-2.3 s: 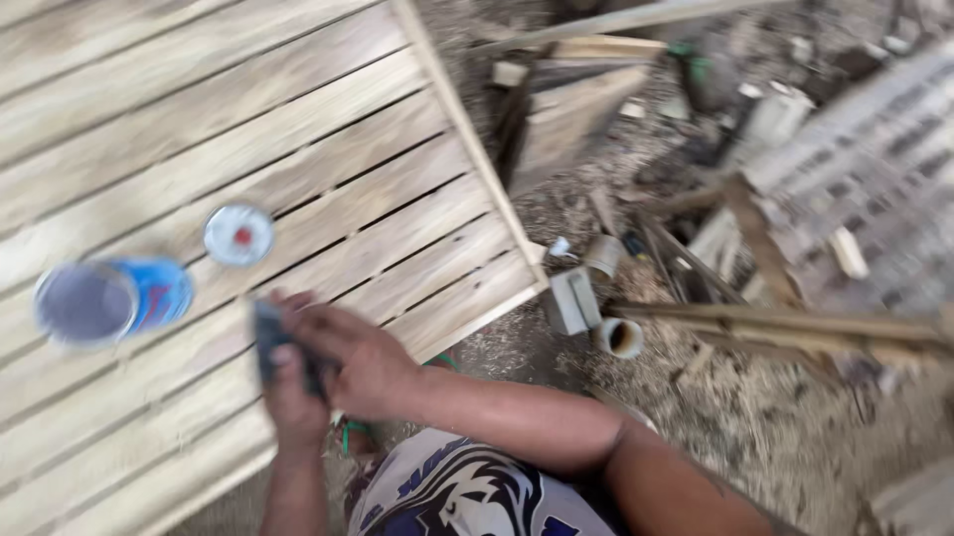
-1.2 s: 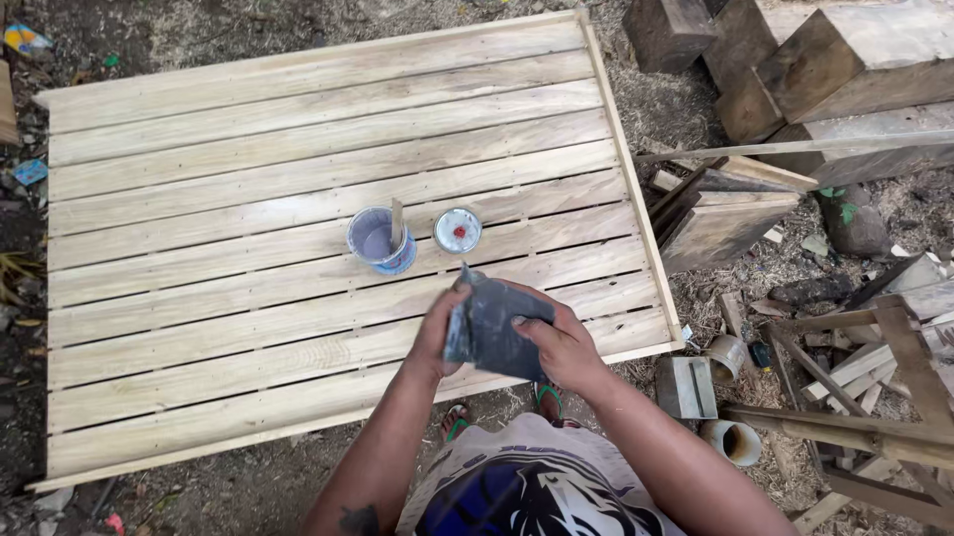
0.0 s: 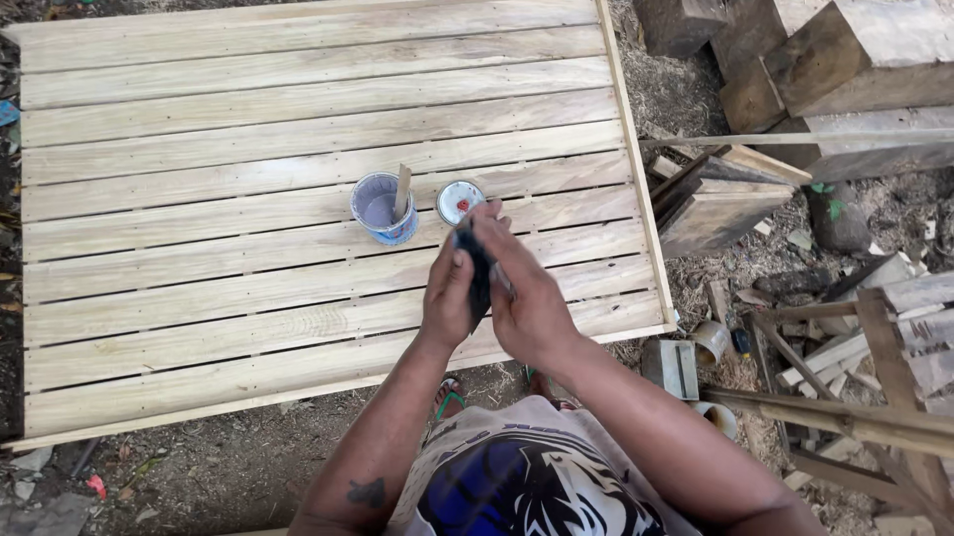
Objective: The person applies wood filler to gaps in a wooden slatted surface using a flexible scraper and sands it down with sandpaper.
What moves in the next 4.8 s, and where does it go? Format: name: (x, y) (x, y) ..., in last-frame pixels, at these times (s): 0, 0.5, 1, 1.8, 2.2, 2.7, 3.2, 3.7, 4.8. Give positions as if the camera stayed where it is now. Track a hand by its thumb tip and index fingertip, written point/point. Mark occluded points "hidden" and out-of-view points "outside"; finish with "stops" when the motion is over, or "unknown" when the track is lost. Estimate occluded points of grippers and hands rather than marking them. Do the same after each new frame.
mottled blue-grey metal scraper: (468, 268) (469, 269) (471, 249) (461, 255) (447, 241) (448, 253) (463, 259) (432, 267) (415, 296)
dark grey metal scraper: (499, 277) (497, 295) (491, 301) hidden hidden hidden (476, 222) (425, 318) hidden
left hand: (453, 248)/(477, 199) (442, 275)/(493, 219) (463, 266)/(496, 216) (476, 270)/(491, 213) (467, 262)/(463, 200) (448, 277)/(471, 218) (450, 273)/(456, 222) (372, 231)/(433, 206) (392, 287)/(443, 215)
right hand: (499, 283)/(479, 234) (505, 303)/(486, 265) (489, 299)/(476, 253) (489, 321)/(472, 271) (476, 269)/(468, 223) (481, 286)/(466, 240) (478, 255)/(461, 211) (440, 334)/(416, 286) (447, 356)/(421, 321)

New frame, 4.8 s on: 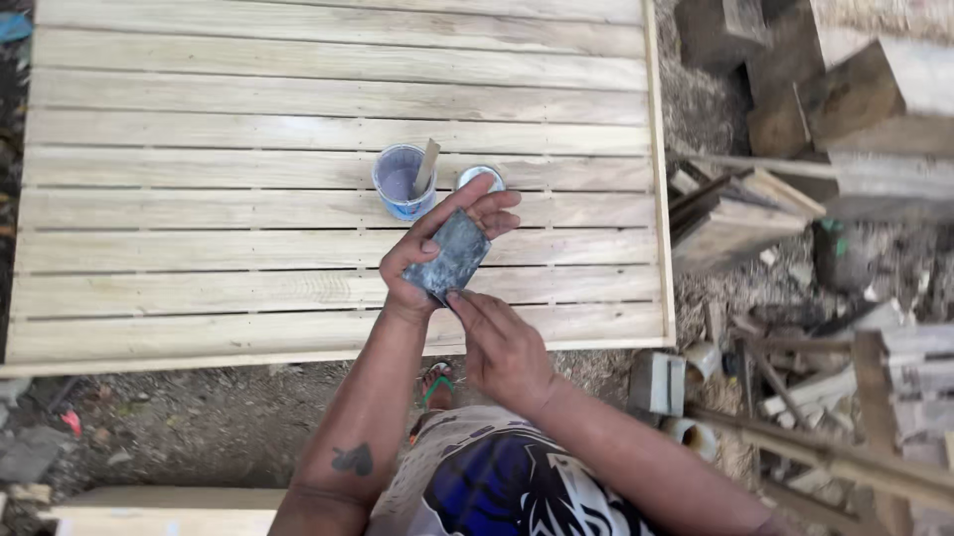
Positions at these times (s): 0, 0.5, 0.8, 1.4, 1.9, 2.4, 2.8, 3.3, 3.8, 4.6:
mottled blue-grey metal scraper: (449, 256) (447, 255) (449, 255) (450, 258) (579, 277) (651, 299) (698, 284) (681, 239) (734, 241) (699, 259)
dark grey metal scraper: hidden hidden hidden (598, 254) (624, 272) (683, 284) (691, 281) (701, 277) hidden hidden
left hand: (429, 244)/(487, 174) (443, 260)/(472, 169) (428, 255)/(468, 169) (416, 257)/(407, 173) (571, 292)/(552, 269) (646, 282)/(635, 281) (697, 275)/(678, 265) (685, 239)/(661, 228) (752, 256)/(730, 227) (705, 242)/(692, 204)
right hand: (470, 321)/(450, 282) (477, 281)/(465, 241) (474, 301)/(453, 258) (613, 247)/(607, 224) (653, 223)/(619, 225) (685, 258)/(638, 244) (695, 231)/(649, 227) (709, 285)/(701, 269) (754, 246)/(769, 211) (725, 329)/(732, 297)

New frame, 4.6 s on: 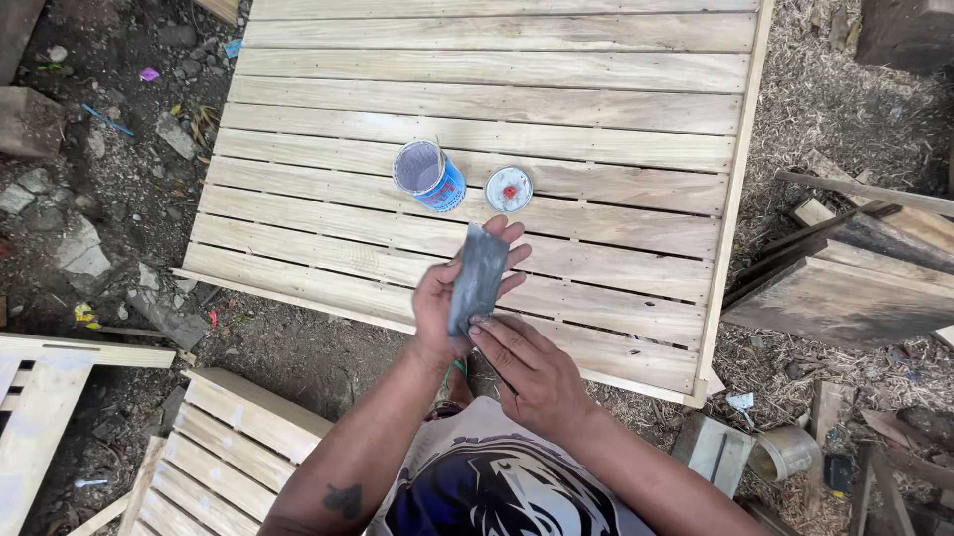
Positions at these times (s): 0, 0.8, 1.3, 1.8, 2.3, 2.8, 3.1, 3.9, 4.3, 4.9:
mottled blue-grey metal scraper: (477, 280) (479, 252) (482, 252) (488, 246) (503, 253) (490, 265) (477, 264) (412, 279) (375, 291) (471, 268)
dark grey metal scraper: hidden hidden hidden hidden hidden hidden hidden (449, 245) (462, 324) (502, 296)
left hand: (458, 259)/(502, 222) (423, 215)/(508, 192) (431, 240)/(523, 204) (445, 220)/(505, 190) (471, 255)/(529, 213) (468, 269)/(521, 223) (453, 264)/(505, 215) (424, 285)/(440, 264) (379, 300)/(382, 306) (472, 280)/(469, 282)
right hand: (500, 366)/(476, 325) (498, 354)/(470, 317) (490, 334)/(472, 301) (511, 347)/(476, 314) (506, 317)/(484, 279) (507, 348)/(472, 318) (504, 299)/(481, 266) (449, 245)/(448, 209) (467, 314)/(469, 301) (502, 293)/(504, 285)

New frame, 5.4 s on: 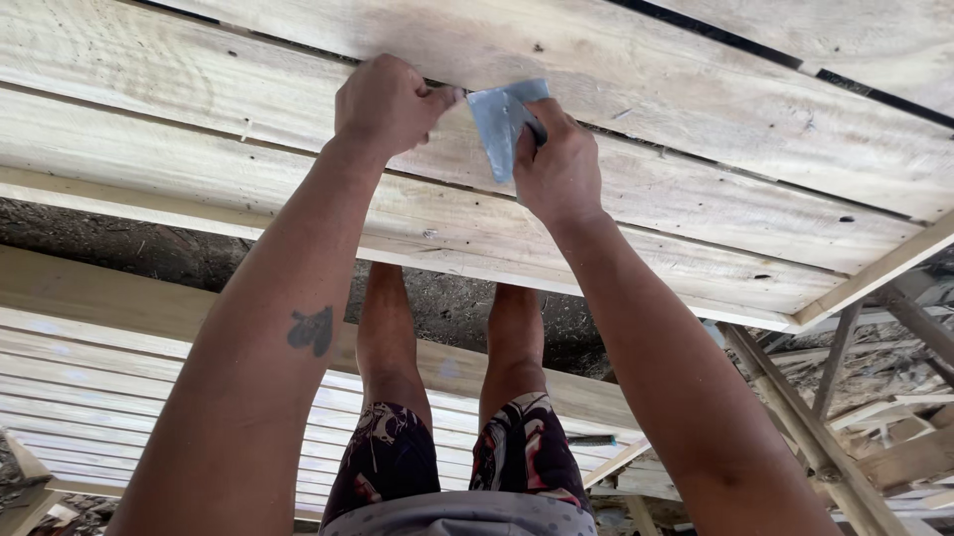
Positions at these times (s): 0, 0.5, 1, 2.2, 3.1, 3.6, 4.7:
dark grey metal scraper: (531, 138) (487, 138) (557, 192) (477, 167) (462, 149) (498, 142) (523, 174)
left hand: (464, 94)/(425, 125) (470, 100)/(429, 122) (478, 106)/(428, 114) (457, 122)/(424, 108) (445, 126)/(420, 136) (445, 126)/(423, 142) (471, 153)/(492, 102)
right hand: (529, 129)/(529, 106) (507, 103)/(509, 93) (555, 182)/(565, 149) (487, 142)/(486, 120) (473, 134)/(466, 121) (498, 136)/(497, 110) (517, 176)/(513, 157)

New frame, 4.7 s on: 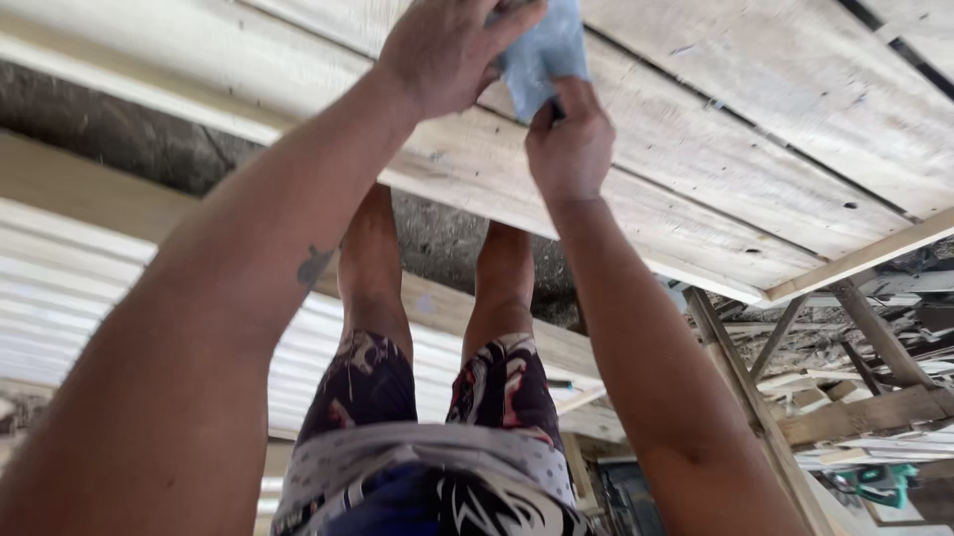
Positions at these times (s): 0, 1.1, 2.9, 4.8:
mottled blue-grey metal scraper: (543, 52) (561, 54) hidden (519, 52)
dark grey metal scraper: (555, 107) (521, 102) (547, 103) (563, 124)
right hand: (548, 108)/(547, 85) (528, 103)/(528, 86) (543, 97)/(545, 75) (559, 109)/(558, 95)

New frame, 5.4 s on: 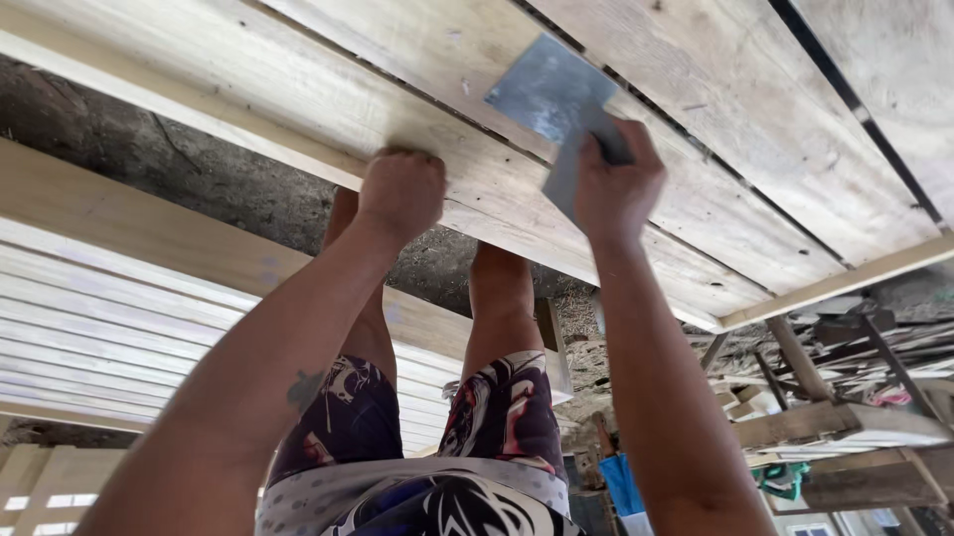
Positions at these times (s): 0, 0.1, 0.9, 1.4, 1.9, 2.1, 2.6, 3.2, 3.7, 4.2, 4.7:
mottled blue-grey metal scraper: (549, 89) (549, 89) (571, 101) (440, 138) (398, 258) (292, 241) (181, 256) (266, 235) (295, 256) (576, 288) (654, 352)
dark grey metal scraper: (581, 164) (560, 147) (613, 236) (520, 232) (499, 233) (407, 268) outside outside (563, 181) (570, 380) (687, 345)
left hand: (438, 184)/(422, 177) (435, 169)/(425, 169) (529, 64)/(573, 28) (403, 170)/(410, 118) (362, 279)/(357, 230) (272, 282)/(272, 218) (164, 275)/(162, 252) (276, 279)/(279, 256) (194, 292)/(293, 162) (578, 294)/(588, 248) (670, 333)/(650, 327)
right hand: (579, 124)/(588, 106) (576, 123)/(581, 106) (623, 231)/(627, 221) (514, 254)/(527, 235) (530, 153)/(461, 95) (379, 207)/(403, 140) (408, 18)/(385, 0) outside (340, 290)/(298, 221) (553, 396)/(588, 341) (680, 358)/(690, 329)

